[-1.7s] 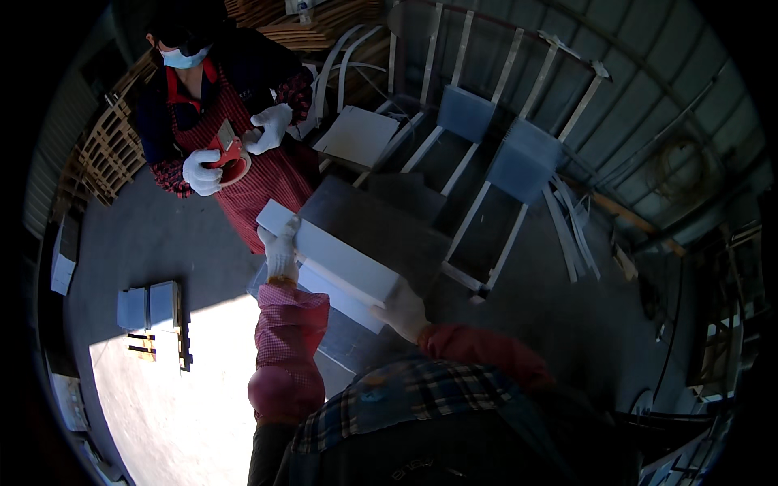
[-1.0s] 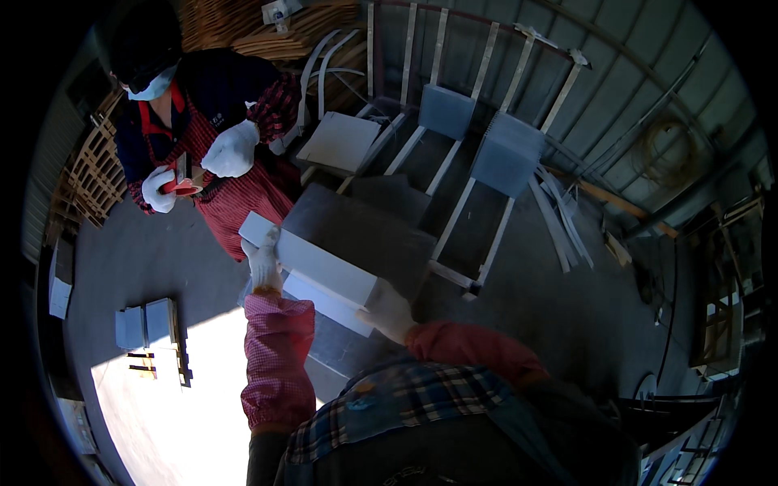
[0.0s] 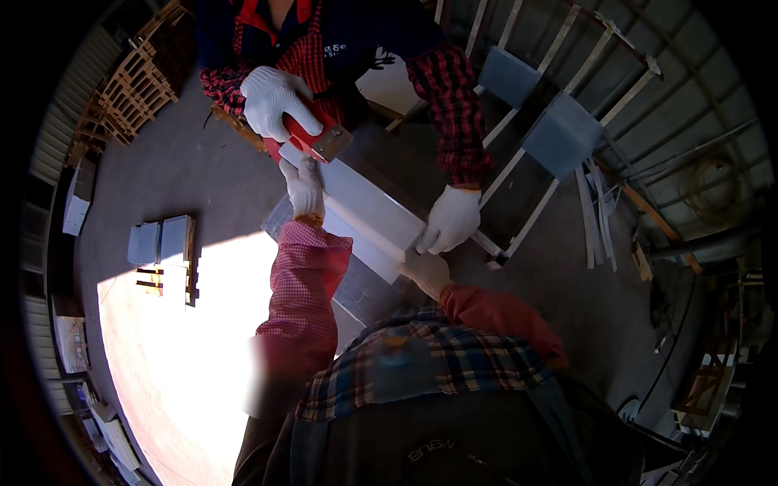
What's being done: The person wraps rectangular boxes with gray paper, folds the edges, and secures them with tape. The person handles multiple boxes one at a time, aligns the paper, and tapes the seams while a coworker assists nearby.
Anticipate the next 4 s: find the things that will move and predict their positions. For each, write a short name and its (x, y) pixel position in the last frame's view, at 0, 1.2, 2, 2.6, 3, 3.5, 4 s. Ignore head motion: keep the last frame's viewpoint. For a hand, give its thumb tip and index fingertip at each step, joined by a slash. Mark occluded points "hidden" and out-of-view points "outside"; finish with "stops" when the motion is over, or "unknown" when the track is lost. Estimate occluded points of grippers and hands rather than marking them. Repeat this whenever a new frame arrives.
white cardboard box: (359, 216) (366, 207) (353, 200) (345, 215) (350, 225) (324, 244) (323, 188)
left hand: (305, 155)/(294, 153) (302, 159)/(298, 158) (435, 224)/(424, 215) (431, 234)/(416, 217) (399, 234)/(331, 237) (308, 306)/(322, 301) (363, 266)/(362, 254)
right hand: (400, 273)/(406, 251) (392, 245)/(417, 214) (405, 245)/(410, 233) (403, 247)/(387, 253) (404, 251)/(386, 250) (394, 235)/(385, 235) (397, 284)/(393, 281)

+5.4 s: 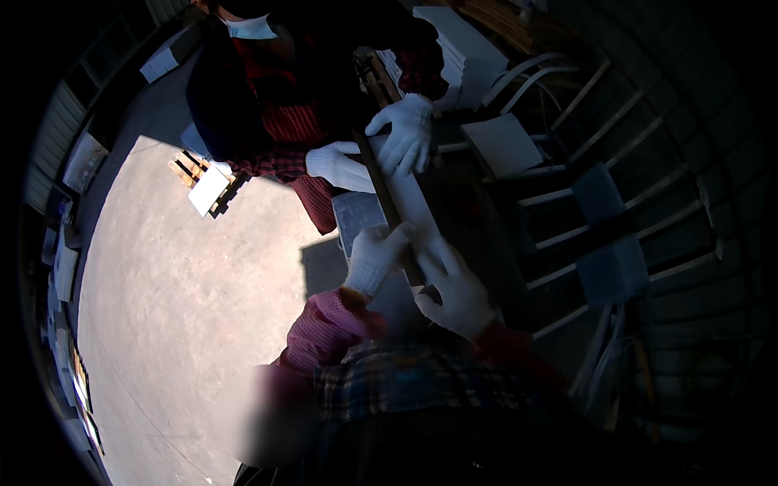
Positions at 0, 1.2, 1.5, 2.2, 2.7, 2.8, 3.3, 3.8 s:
white cardboard box: (411, 221) (396, 207) (398, 199) (412, 218) (415, 219) stops
left hand: (409, 223)/(404, 242) (451, 235)/(440, 233) (456, 223)/(457, 210) (404, 140)/(403, 138) (400, 137)/(400, 137) (403, 137)/(403, 137) (399, 137)/(400, 139) (391, 132)/(394, 132)
right hand: (421, 291)/(424, 254) (416, 267)/(440, 242) (417, 262)/(451, 237) (422, 268)/(466, 240) (417, 275)/(453, 257) (419, 274)/(448, 262) (417, 278)/(447, 266) (420, 275)/(431, 271)

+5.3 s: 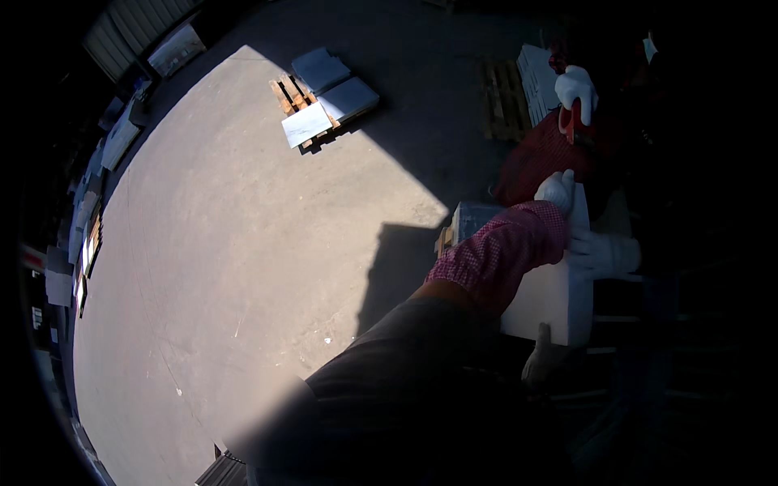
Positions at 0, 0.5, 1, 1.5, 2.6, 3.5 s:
white cardboard box: (557, 277) (558, 259) (560, 258) (555, 251) (458, 278) (445, 203)
left hand: (570, 183)/(567, 183) (602, 354)/(598, 330) (595, 349)/(589, 334) (599, 338)/(591, 318) (410, 302)/(424, 310) (399, 207)/(403, 203)
right hand: (543, 325)/(565, 322) (536, 349)/(574, 338) (541, 336)/(562, 323) (525, 332)/(526, 326) (508, 320)/(500, 313) (452, 257)/(478, 261)

